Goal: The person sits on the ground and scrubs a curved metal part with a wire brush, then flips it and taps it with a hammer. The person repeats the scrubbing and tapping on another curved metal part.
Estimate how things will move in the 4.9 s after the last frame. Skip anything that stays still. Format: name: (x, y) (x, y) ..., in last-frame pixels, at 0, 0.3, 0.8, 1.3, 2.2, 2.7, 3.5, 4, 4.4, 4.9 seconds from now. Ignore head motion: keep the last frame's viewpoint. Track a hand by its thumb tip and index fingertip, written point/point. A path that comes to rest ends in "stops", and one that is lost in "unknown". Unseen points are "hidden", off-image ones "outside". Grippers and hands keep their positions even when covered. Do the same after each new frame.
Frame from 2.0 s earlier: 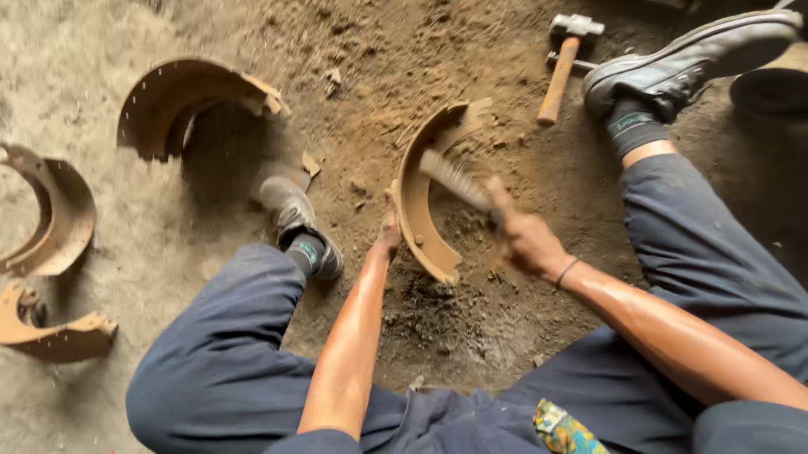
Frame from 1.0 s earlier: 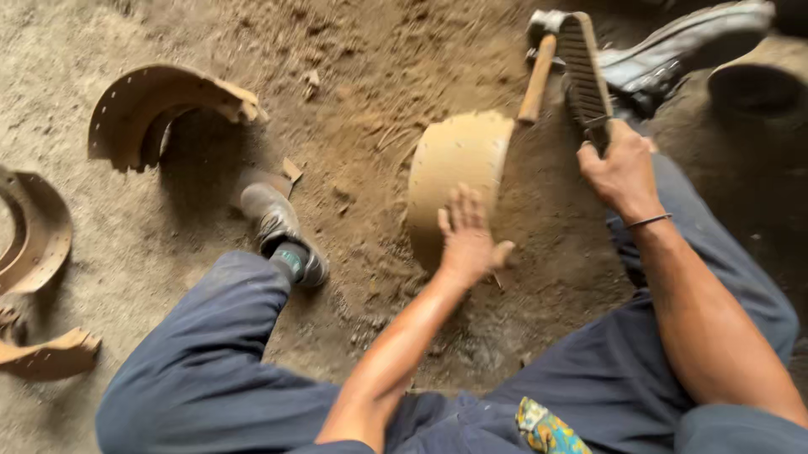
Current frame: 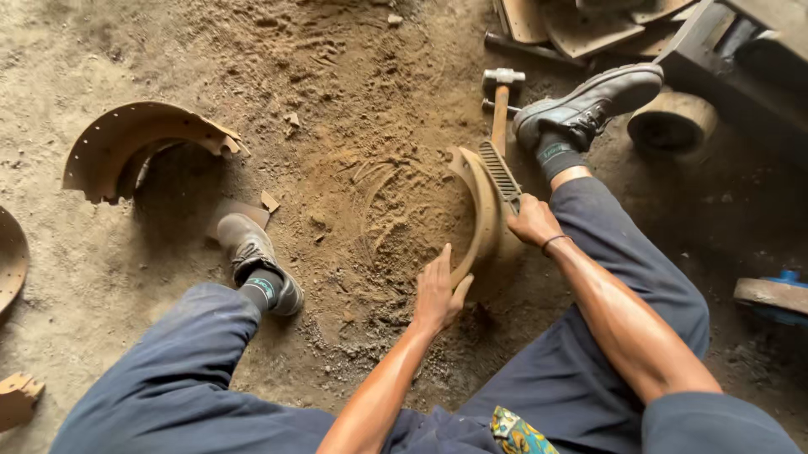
rusty curved metal brake shoe: (487, 217) (485, 206) (448, 223) (440, 220) (371, 244) (376, 239) (352, 346) stops
wire brush: (502, 180) (506, 179) (515, 172) (495, 168) (471, 159) (504, 179) (469, 97) (516, 37) (453, 91) (446, 105)
left hand: (466, 277)/(447, 246) (492, 248)/(488, 243) (418, 239)/(416, 237) (412, 215)/(411, 218) (378, 236)/(329, 220) (392, 212)/(357, 194) (124, 214)/(17, 151) (146, 176)/(83, 120) (186, 158)/(158, 116) (185, 150)/(165, 116)
right hand: (511, 208)/(525, 201) (513, 216)/(522, 211) (500, 202)/(504, 198) (477, 202)/(480, 205) (467, 205)/(474, 208) (509, 269)/(515, 245) (511, 165)/(520, 149) (538, 116)/(561, 99) (477, 147)/(504, 144) (475, 154)/(496, 146)

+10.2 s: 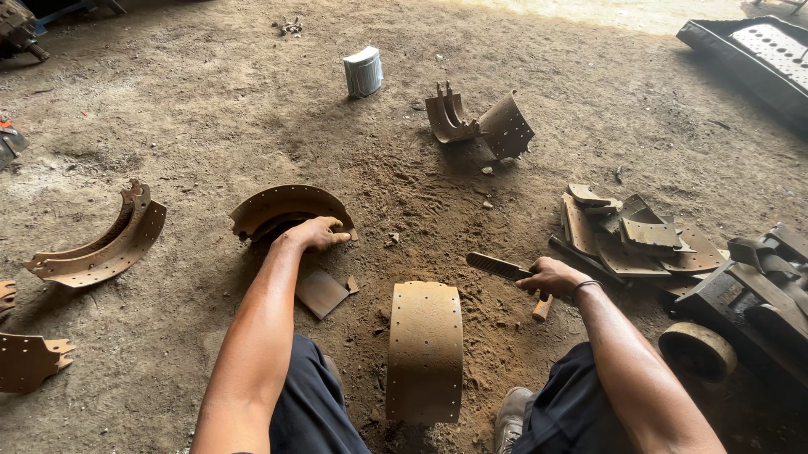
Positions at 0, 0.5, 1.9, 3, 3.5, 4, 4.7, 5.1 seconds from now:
wire brush: (501, 267) (501, 272) (486, 277) (447, 389) (443, 385) (440, 395) (432, 382) (428, 414)
left hand: (349, 238)/(338, 224) (348, 243)/(338, 228) (337, 263)/(329, 254) (345, 263)/(331, 261) (342, 277)/(337, 276) (347, 271)/(335, 283) (352, 274)/(338, 277) (356, 275)/(342, 271)
right hand: (517, 285)/(531, 294) (517, 288)/(532, 297) (508, 284)/(522, 296) (453, 410)/(453, 435) (447, 405)/(453, 422) (450, 416)/(449, 413) (439, 404)/(440, 418) (447, 433)/(445, 423)

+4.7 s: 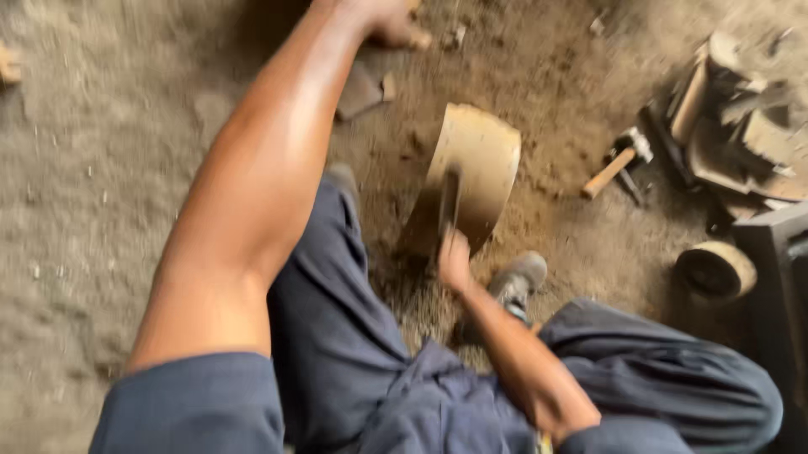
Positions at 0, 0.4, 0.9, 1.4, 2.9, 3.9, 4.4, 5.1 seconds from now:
wire brush: (448, 206) (429, 232) (431, 232) (446, 238) (470, 238) (495, 218) (509, 218) (484, 165)
left hand: (422, 31)/(395, 20) (429, 41)/(406, 12) (426, 37)/(403, 9) (432, 47)/(423, 11) (427, 47)/(400, 14) (460, 75)/(447, 48) (479, 86)/(476, 39) (440, 78)/(439, 39)
right hand: (446, 232)/(440, 240) (441, 259)/(442, 247) (444, 258)/(440, 252) (455, 261)/(450, 264) (468, 257)/(455, 265) (485, 241)/(469, 254) (493, 237)/(530, 228) (477, 194)/(488, 171)

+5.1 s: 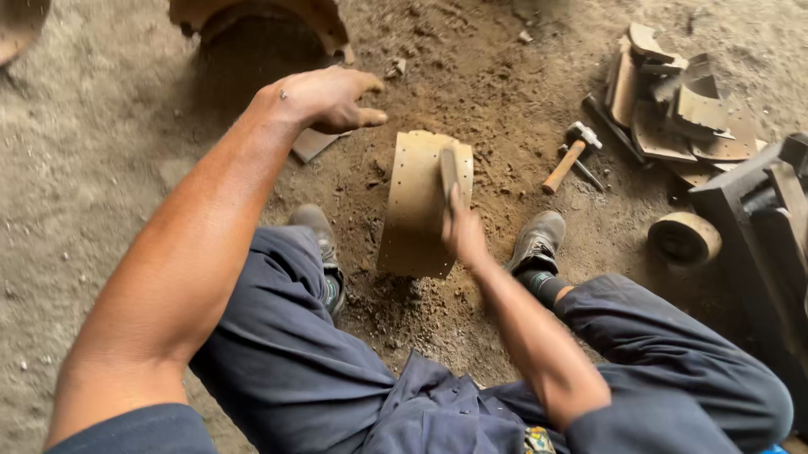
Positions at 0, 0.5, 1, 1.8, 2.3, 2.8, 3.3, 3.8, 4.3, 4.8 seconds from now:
wire brush: (451, 183) (446, 175) (460, 177) (468, 184) (477, 182) (474, 180) (457, 175) (470, 171) (459, 181) (473, 233)
left hand: (385, 123)/(377, 86) (376, 127)/(365, 90) (354, 121)/(342, 86) (397, 127)/(389, 88) (412, 128)/(405, 92) (396, 126)/(392, 90) (401, 125)/(397, 94) (401, 134)/(389, 105) (402, 133)/(386, 113) (383, 156)/(370, 144)
right hand: (451, 211)/(456, 187) (443, 209)/(448, 194) (463, 211)/(466, 191) (469, 217)/(475, 189) (474, 214)/(485, 190) (464, 209)/(479, 183) (455, 211)/(465, 182) (464, 199)/(474, 174) (457, 217)/(468, 190) (467, 254)/(508, 237)

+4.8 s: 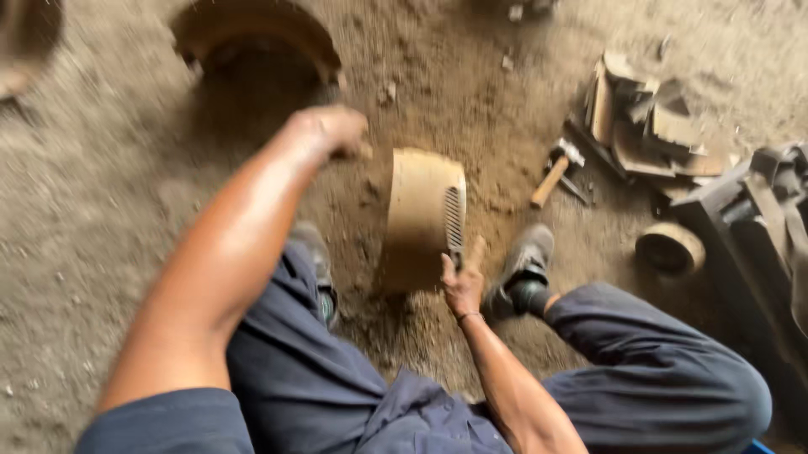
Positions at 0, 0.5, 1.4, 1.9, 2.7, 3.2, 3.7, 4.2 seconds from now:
rusty curved metal brake shoe: (422, 221) (411, 194) (466, 179) (441, 201) (437, 193) (436, 201) stops
wire brush: (453, 224) (472, 175) (383, 114) (451, 173) (421, 138) (500, 189) (501, 198) (501, 198)
hammer with wooden handle: (555, 174) (555, 174) (555, 174) (555, 174) (555, 174) (555, 174) (548, 152) (578, 155)
left hand: (362, 154)/(350, 144) (390, 175)/(368, 168) (454, 229)/(439, 231) (415, 232)/(389, 204) (440, 249)/(397, 211) (438, 258)/(392, 220) (437, 258)/(388, 223) (435, 260)/(386, 223)
right hand: (448, 244)/(486, 225) (445, 200)/(449, 203) (418, 141)/(428, 129) (446, 205)/(457, 202) (430, 168)/(428, 162) (495, 209)/(511, 199) (534, 179)/(529, 189) (549, 200)/(562, 201)

